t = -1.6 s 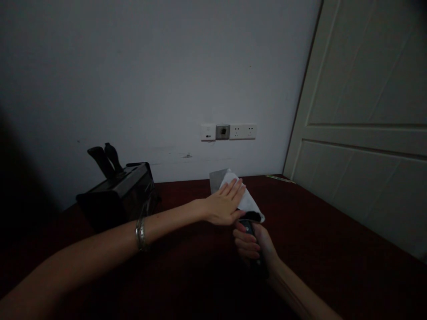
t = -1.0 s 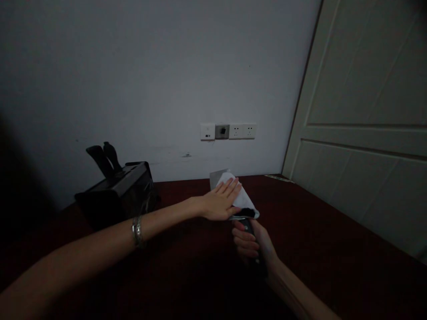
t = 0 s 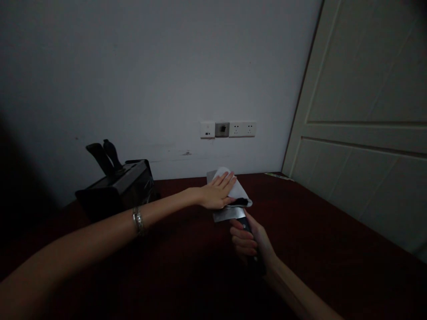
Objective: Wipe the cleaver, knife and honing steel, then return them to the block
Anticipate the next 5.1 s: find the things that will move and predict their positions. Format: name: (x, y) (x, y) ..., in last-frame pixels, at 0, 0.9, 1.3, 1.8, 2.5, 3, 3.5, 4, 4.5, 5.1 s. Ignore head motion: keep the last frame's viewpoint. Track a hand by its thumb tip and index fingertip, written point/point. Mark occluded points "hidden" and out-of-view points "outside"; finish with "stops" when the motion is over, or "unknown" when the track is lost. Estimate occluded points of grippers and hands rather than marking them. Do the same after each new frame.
steel cleaver with black handle: (231, 209) (238, 203) (233, 204) (232, 205) (232, 206) (229, 209) (228, 208) (235, 203) (234, 206) (233, 207)
white cloth with black edge: (232, 188) (232, 195) (224, 180) (222, 179) (233, 194) (227, 180) (223, 185) (229, 201) (235, 198) (240, 196)
left hand: (237, 201)/(236, 180) (235, 215)/(240, 188) (228, 192)/(228, 173) (225, 189)/(225, 170) (235, 211)/(240, 186) (228, 192)/(230, 172) (225, 198)/(228, 177) (229, 223)/(239, 196) (234, 213)/(241, 188) unknown
right hand: (239, 212)/(243, 228) (246, 205)/(248, 223) (245, 205)/(250, 225) (243, 208)/(249, 226) (242, 210)/(248, 227) (238, 208)/(246, 229) (238, 207)/(244, 228) (246, 205)/(249, 225) (243, 205)/(244, 223) (240, 211)/(246, 228)

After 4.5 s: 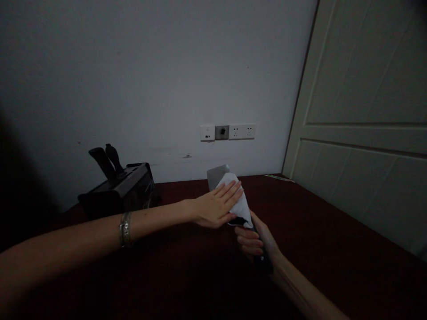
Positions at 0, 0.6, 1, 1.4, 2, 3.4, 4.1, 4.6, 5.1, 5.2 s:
steel cleaver with black handle: (235, 207) (234, 209) (234, 207) (231, 208) (231, 208) (233, 202) (232, 201) (233, 196) (230, 189) (230, 188)
white cloth with black edge: (236, 199) (240, 197) (243, 196) (222, 169) hidden (201, 171) (194, 218) (180, 242) stops
right hand: (244, 207)/(245, 225) (241, 212)/(247, 230) (242, 223)/(248, 232) (241, 210)/(247, 232) (243, 211)/(249, 231) (245, 206)/(249, 227) (245, 203)/(245, 224) (239, 198)/(236, 218) (233, 191)/(228, 209) (232, 190)/(226, 207)

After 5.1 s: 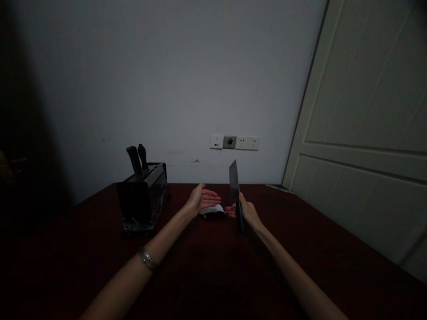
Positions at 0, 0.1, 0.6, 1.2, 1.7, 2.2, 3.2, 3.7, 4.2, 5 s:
steel cleaver with black handle: (236, 191) (236, 190) (229, 189) (224, 190) (224, 189) (237, 189) (213, 202) (212, 203) (213, 207) (216, 212)
white cloth with black edge: (213, 212) (213, 212) (213, 212) (213, 212) (213, 212) (213, 212) (222, 207) (225, 206) (234, 200) (212, 183)
left hand: (206, 186)/(216, 195) (212, 191)/(222, 201) (220, 203)/(227, 211) (221, 195)/(232, 208) (220, 195)/(226, 213) (226, 197)/(232, 217) (204, 210)/(217, 225) (202, 212)/(209, 228) (203, 215)/(209, 231) (205, 217)/(211, 233)
right hand: (238, 193)/(233, 207) (238, 192)/(232, 206) (231, 192)/(222, 206) (224, 196)/(216, 207) (225, 196)/(217, 212) (232, 196)/(234, 216) unknown

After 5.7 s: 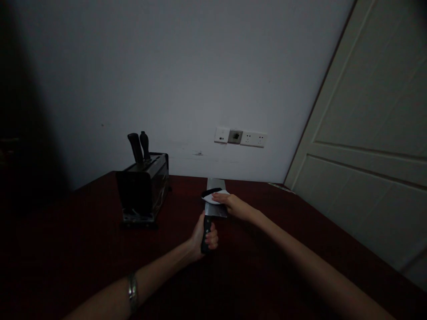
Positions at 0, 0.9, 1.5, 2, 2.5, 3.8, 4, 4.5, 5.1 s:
steel cleaver with black handle: (214, 209) (216, 209) (214, 209) (217, 201) (218, 209) (218, 209) (219, 207) (220, 208) (215, 209)
white cloth with black edge: (215, 196) (216, 186) (214, 192) (210, 206) (214, 180) (223, 193) (222, 178) (222, 178) (224, 200)
right hand: (227, 206)/(210, 199) (223, 194)/(208, 189) (219, 199)/(208, 194) (216, 218)/(202, 209) (222, 189)/(209, 181) (233, 206)/(217, 194) (229, 188)/(217, 179) (231, 188)/(218, 178) (237, 217)/(217, 204)

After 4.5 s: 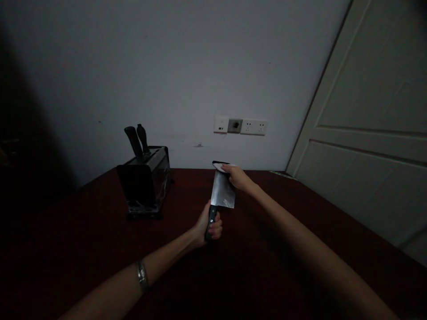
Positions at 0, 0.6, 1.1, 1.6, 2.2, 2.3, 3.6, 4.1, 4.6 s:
white cloth with black edge: (223, 168) (225, 188) (228, 188) (215, 197) (222, 185) (221, 178) hidden (220, 176) (221, 175)
right hand: (233, 177)/(219, 168) (239, 204)/(219, 193) (240, 204)/(220, 192) (228, 207)/(211, 197) (230, 198)/(214, 189) (231, 188)/(216, 180) unknown

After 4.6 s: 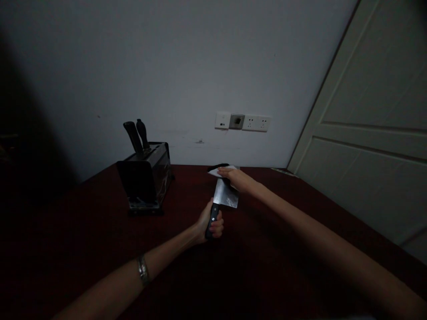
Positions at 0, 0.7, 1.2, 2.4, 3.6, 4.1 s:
steel cleaver with black handle: (225, 197) (224, 195) (222, 195) (220, 189) (214, 183) (215, 187)
white cloth with black edge: (222, 172) (222, 166) (227, 171) (227, 198) (244, 166) (234, 176)
left hand: (213, 200)/(217, 219) (212, 200)/(216, 218) (211, 200)/(216, 218) (210, 199)/(214, 217) (204, 190)/(208, 205) (206, 193)/(211, 209)
right hand: (229, 181)/(214, 175) (229, 174)/(217, 167) (231, 180)/(220, 172) (236, 217)/(218, 196) (246, 162)/(238, 162) (243, 174)/(236, 173)

